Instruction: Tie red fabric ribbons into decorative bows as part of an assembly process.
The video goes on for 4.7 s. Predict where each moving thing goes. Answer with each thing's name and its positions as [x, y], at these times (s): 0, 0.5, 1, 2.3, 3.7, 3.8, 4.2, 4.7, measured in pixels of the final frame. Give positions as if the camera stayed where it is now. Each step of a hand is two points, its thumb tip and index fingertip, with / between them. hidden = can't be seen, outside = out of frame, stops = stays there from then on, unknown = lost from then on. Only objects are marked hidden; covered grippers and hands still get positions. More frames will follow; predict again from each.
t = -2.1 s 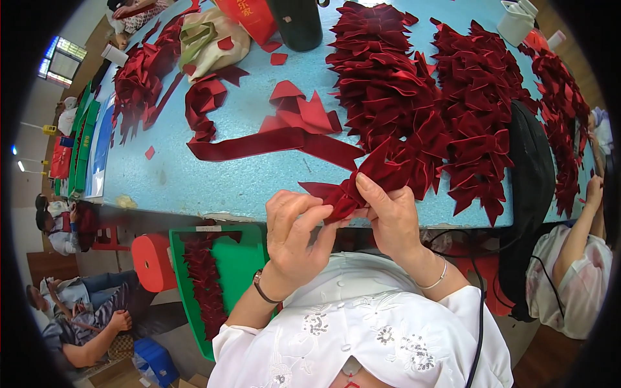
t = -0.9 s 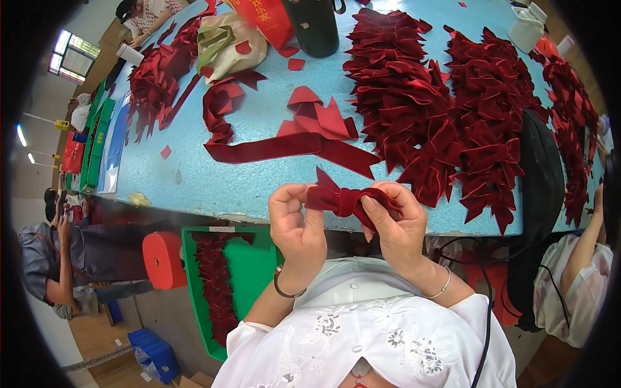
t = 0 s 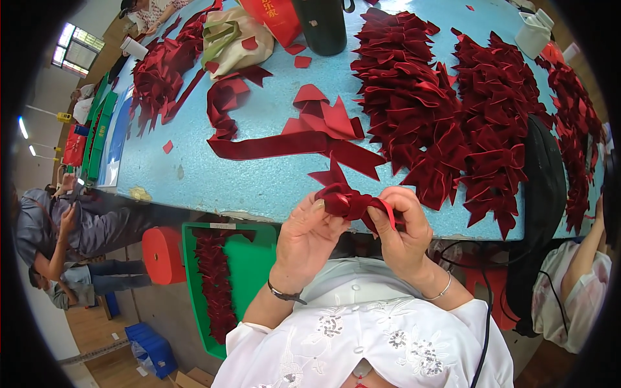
left hand: [313, 198]/[327, 193] [308, 208]/[314, 183] [333, 217]/[322, 183] [335, 218]/[325, 208] [350, 218]/[339, 209] [350, 216]/[337, 205] [344, 216]/[316, 200] [351, 223]/[321, 202]

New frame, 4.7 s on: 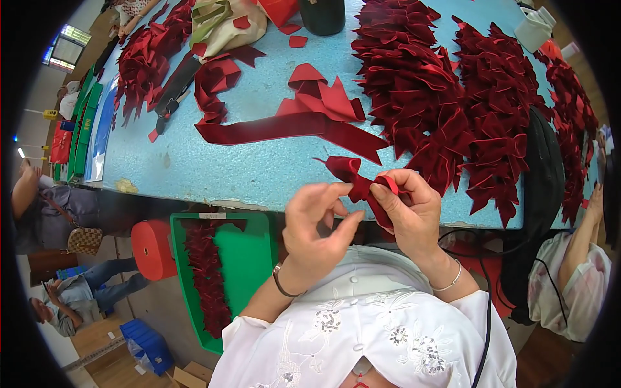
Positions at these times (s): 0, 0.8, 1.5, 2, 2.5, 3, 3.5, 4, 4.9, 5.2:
dark red velvet ribbon bow: [360, 187] [366, 194] [354, 183] [364, 189] [365, 190] [371, 191] [373, 191] [364, 191] [375, 195] [369, 192]
left hand: [353, 210]/[322, 188] [331, 197]/[315, 170] [335, 189]/[334, 179] [349, 202]/[345, 186] [361, 214]/[350, 179] [362, 213]/[353, 180] [354, 209]/[350, 193] [341, 198]/[338, 188] [349, 215]/[346, 207] [342, 208]/[340, 201]
right hand: [374, 189]/[379, 185] [382, 188]/[385, 179] [400, 192]/[406, 177] [379, 205]/[383, 193] [381, 199]/[378, 185] [392, 186]/[384, 179] [397, 185]/[388, 172] [418, 181]/[422, 159] [393, 204]/[394, 197] [395, 198]/[396, 191]

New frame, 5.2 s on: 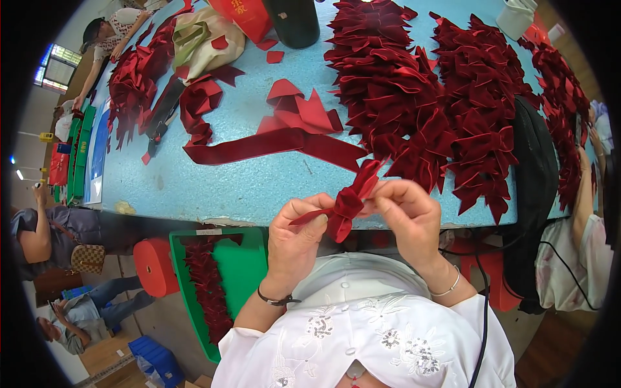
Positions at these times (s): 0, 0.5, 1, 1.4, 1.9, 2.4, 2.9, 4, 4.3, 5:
dark red velvet ribbon bow: [348, 203] [349, 211] [356, 231] [352, 230] [357, 222] [362, 216] [360, 218] [353, 222] [350, 219] [345, 219]
left hand: [323, 220]/[320, 214] [323, 216]/[324, 210] [347, 232]/[356, 221] [349, 239]/[350, 218] [346, 222]/[355, 209] [338, 217]/[333, 201] [352, 217]/[347, 197] [330, 201]/[336, 186] [341, 211]/[341, 186] [344, 201]/[340, 183]
right hand: [375, 206]/[375, 200] [386, 197]/[386, 189] [375, 222]/[377, 213] [384, 193]/[384, 191] [374, 199]/[370, 212] [382, 202]/[377, 205] [373, 217]/[373, 209] [373, 211]/[370, 204] [369, 210]/[368, 201] [363, 215]/[358, 191]

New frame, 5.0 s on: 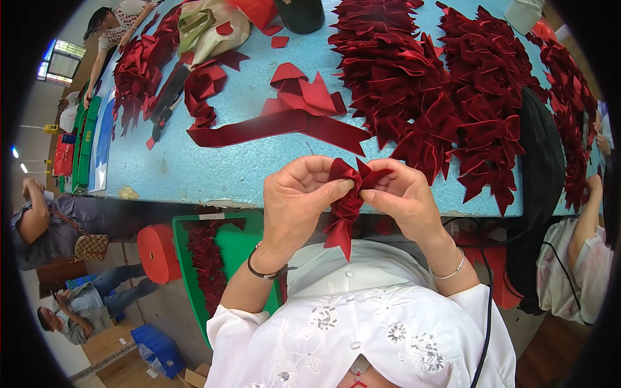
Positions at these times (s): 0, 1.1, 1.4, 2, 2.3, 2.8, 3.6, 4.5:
dark red velvet ribbon bow: [347, 202] [335, 204] [326, 201] [348, 194] [350, 190] [341, 193] [347, 195] [347, 155]
left hand: [346, 183]/[342, 164] [328, 172]/[343, 168] [318, 169]/[332, 166] [324, 170]/[340, 158] [337, 195]/[344, 170] [330, 189]/[341, 176] [324, 181]/[338, 170] [331, 158]/[338, 138]
right hand: [366, 198]/[361, 174] [375, 186]/[367, 178] [369, 201]/[365, 188] [356, 212]/[361, 188] [358, 211]/[367, 186] [371, 202]/[373, 189] [362, 204]/[359, 187] [359, 170]/[359, 144]

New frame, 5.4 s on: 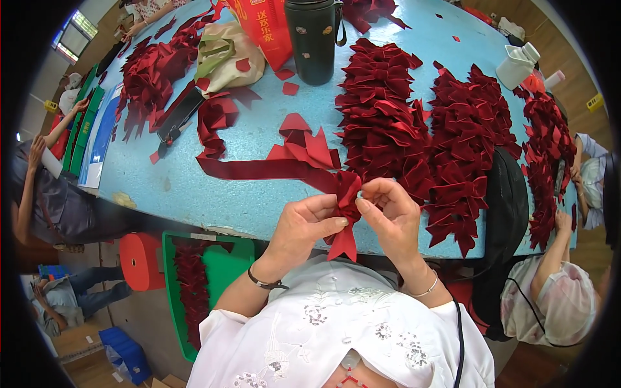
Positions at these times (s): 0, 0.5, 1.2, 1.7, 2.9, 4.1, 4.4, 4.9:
left hand: [343, 220]/[347, 199] [346, 214]/[343, 196] [337, 204]/[340, 197] [336, 202]/[337, 196] [339, 213]/[334, 203] [333, 220]/[324, 201] [324, 221]/[306, 202] [325, 225]/[309, 210]
right hand: [362, 202]/[366, 187] [357, 201]/[358, 194] [365, 202]/[358, 195] [355, 218]/[355, 200] [355, 212]/[359, 207] [347, 207]/[347, 198] [346, 214]/[349, 206] [347, 213]/[355, 208]

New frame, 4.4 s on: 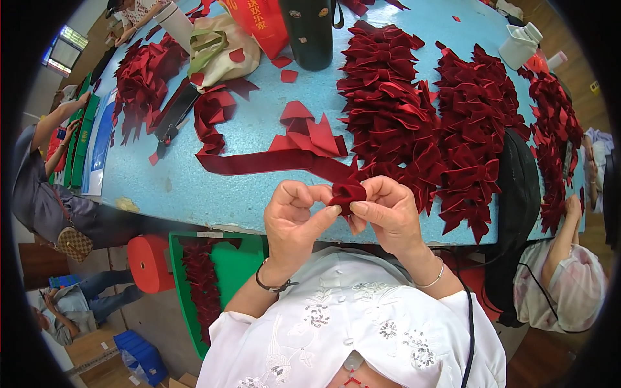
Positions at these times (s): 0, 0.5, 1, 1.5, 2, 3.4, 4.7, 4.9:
dark red velvet ribbon bow: [347, 196] [346, 194] [341, 196] [337, 190] [336, 197] [341, 202] [350, 183] [349, 185]
left hand: [333, 212]/[313, 193] [334, 216]/[316, 202] [329, 210]/[311, 184] [323, 205]/[304, 177] [321, 201]/[300, 171] [341, 209]/[337, 189] [334, 215]/[323, 187] [330, 213]/[327, 194]
right hand: [356, 204]/[359, 195] [357, 203]/[365, 197] [345, 210]/[356, 204] [340, 207]/[350, 201] [347, 199]/[343, 191] [352, 212]/[347, 187] [378, 178]/[374, 182] [380, 175]/[373, 180]

